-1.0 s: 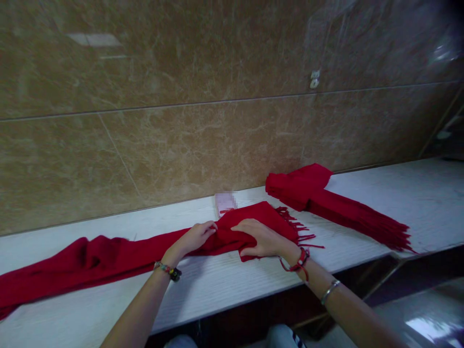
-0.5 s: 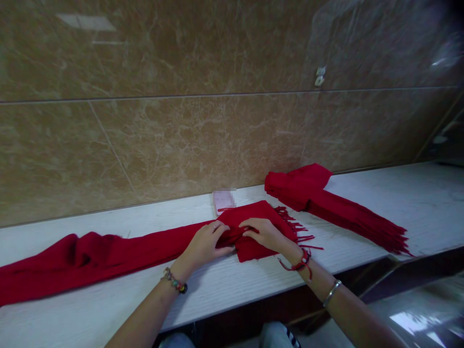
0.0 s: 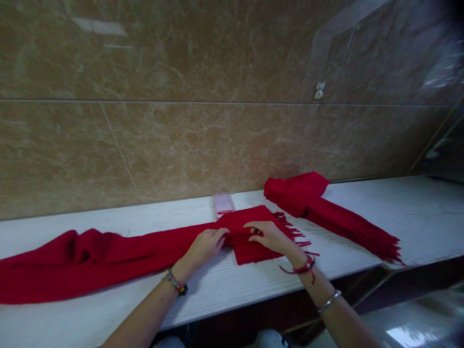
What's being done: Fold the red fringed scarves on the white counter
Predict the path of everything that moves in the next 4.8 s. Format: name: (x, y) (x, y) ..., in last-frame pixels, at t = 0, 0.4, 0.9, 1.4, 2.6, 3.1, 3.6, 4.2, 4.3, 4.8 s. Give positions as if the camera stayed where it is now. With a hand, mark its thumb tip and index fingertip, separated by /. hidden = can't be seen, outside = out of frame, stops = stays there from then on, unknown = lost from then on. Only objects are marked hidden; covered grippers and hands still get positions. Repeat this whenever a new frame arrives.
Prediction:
red fringed scarf: (156, 250) (155, 252) (155, 254) (156, 254) (163, 249) (163, 247) (167, 248) (169, 249) (170, 249) (166, 248)
left hand: (223, 239)/(228, 233) (228, 241)/(230, 238) (231, 245)/(232, 241) (228, 249)/(233, 248) (239, 237)/(245, 236) (224, 211)/(228, 212) (246, 236)/(253, 226) (248, 247)/(246, 223) (247, 249)/(245, 223) (243, 252)/(235, 223)
right hand: (250, 238)/(243, 227) (250, 234)/(245, 231) (250, 236)/(248, 237) (277, 240)/(265, 239) (258, 252)/(252, 254) (256, 255)/(249, 253) (256, 254)/(251, 254) (260, 224)/(256, 214) (252, 223)/(250, 211) (248, 222)/(246, 210)

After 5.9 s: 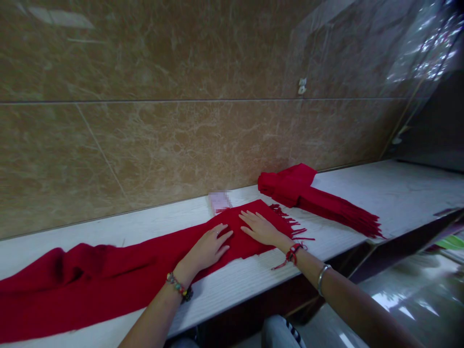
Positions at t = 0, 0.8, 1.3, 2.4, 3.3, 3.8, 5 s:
red fringed scarf: (160, 263) (160, 262) (162, 262) (172, 264) (169, 257) (182, 253) (171, 240)
left hand: (233, 249)/(234, 233) (226, 241)/(230, 235) (232, 242)/(234, 240) (147, 250)/(149, 244) (55, 247)/(59, 254) (158, 270)/(166, 251) (191, 249)/(192, 238)
right hand: (242, 228)/(239, 216) (245, 240)/(244, 235) (244, 235)/(241, 235) (244, 247)/(239, 243) (190, 224)/(189, 226) (199, 220)/(189, 218) (223, 233)/(214, 223)

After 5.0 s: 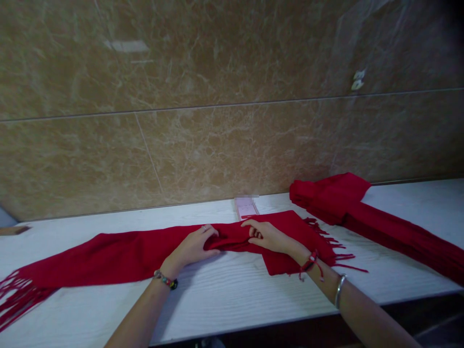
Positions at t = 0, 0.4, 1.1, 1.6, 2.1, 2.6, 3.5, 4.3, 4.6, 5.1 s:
red fringed scarf: (199, 238) (191, 246) (193, 245) (192, 246) (189, 242) (211, 239) (201, 235) (207, 239) stops
left hand: (217, 250)/(219, 240) (224, 243)/(229, 235) (228, 244)/(230, 238) (219, 240)/(224, 238) (222, 253)/(221, 240) (208, 239)/(212, 231) (148, 241)/(166, 231) (195, 241)/(201, 235) (194, 234)/(199, 234) (193, 237)/(198, 236)
right hand: (250, 240)/(242, 228) (250, 239)/(246, 236) (248, 239)/(244, 240) (241, 243)/(239, 243) (246, 238)/(241, 238) (221, 240)/(217, 237) (232, 231)/(227, 231) (219, 231)/(217, 233) (220, 230)/(218, 233) (218, 235)/(216, 236)

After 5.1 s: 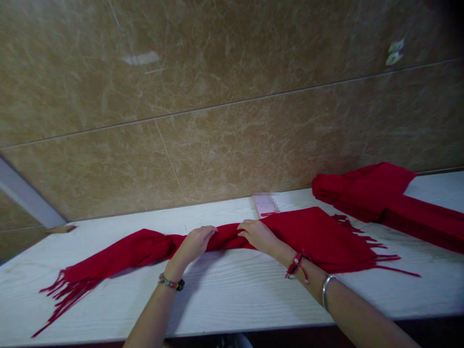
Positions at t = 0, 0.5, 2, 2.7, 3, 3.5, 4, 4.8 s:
red fringed scarf: (228, 237) (228, 237) (216, 241) (220, 242) (221, 243) (220, 241) (224, 247) (216, 248)
left hand: (214, 234)/(219, 233) (219, 235)/(222, 236) (252, 268)/(251, 243) (279, 256)/(277, 238) (266, 250)/(269, 235) (264, 237)/(266, 225) (240, 233)/(233, 221) (259, 258)/(256, 239)
right hand: (239, 233)/(237, 233) (237, 235)/(238, 236) (287, 270)/(279, 249) (295, 270)/(295, 243) (295, 269)/(294, 243) (295, 268)/(294, 244) (296, 269)/(294, 244) (290, 272)/(275, 262)

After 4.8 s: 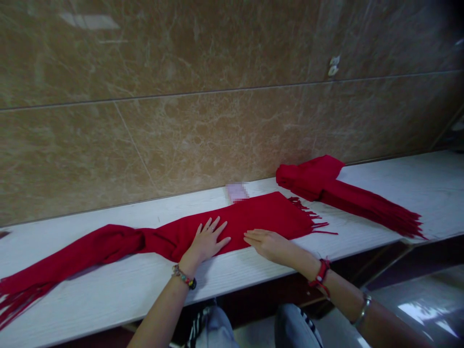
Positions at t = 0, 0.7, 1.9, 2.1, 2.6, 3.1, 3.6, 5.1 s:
red fringed scarf: (190, 235) (189, 232) (188, 231) (194, 234) (193, 232) (197, 237) (200, 236) (211, 212)
left hand: (229, 238)/(227, 223) (204, 246)/(219, 237) (205, 246)/(212, 240) (182, 254)/(192, 246) (179, 251)/(185, 247) (186, 221)/(189, 216) (198, 218)/(198, 219) (223, 177)/(225, 174)
right hand: (254, 245)/(242, 239) (238, 253)/(233, 244) (227, 249)/(220, 237) (229, 246)/(221, 241) (208, 254)/(202, 245) (201, 254)/(198, 254) (202, 258)/(198, 258) (247, 214)/(237, 208)

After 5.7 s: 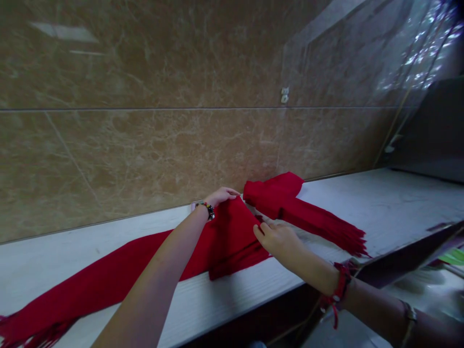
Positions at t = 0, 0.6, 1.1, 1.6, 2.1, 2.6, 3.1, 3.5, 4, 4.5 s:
red fringed scarf: (210, 244) (182, 245) (171, 251) (168, 251) (172, 258) (172, 263) (175, 262) (180, 263) (188, 259) (192, 259)
left hand: (235, 199)/(241, 197) (243, 210)/(248, 209) (214, 254)/(216, 241) (176, 268)/(191, 262) (165, 285)/(182, 278) (166, 251)/(170, 238) (166, 252)/(162, 240) (128, 257)/(130, 247) (112, 256)/(125, 255) (80, 269)/(100, 261)
right hand: (264, 234)/(257, 229) (272, 248)/(261, 240) (249, 254)/(244, 251) (245, 251)/(239, 251) (249, 259)/(241, 260) (203, 246)/(203, 227) (207, 242)/(210, 226) (201, 244)/(202, 228) (141, 281)/(148, 258) (143, 282)/(151, 259)

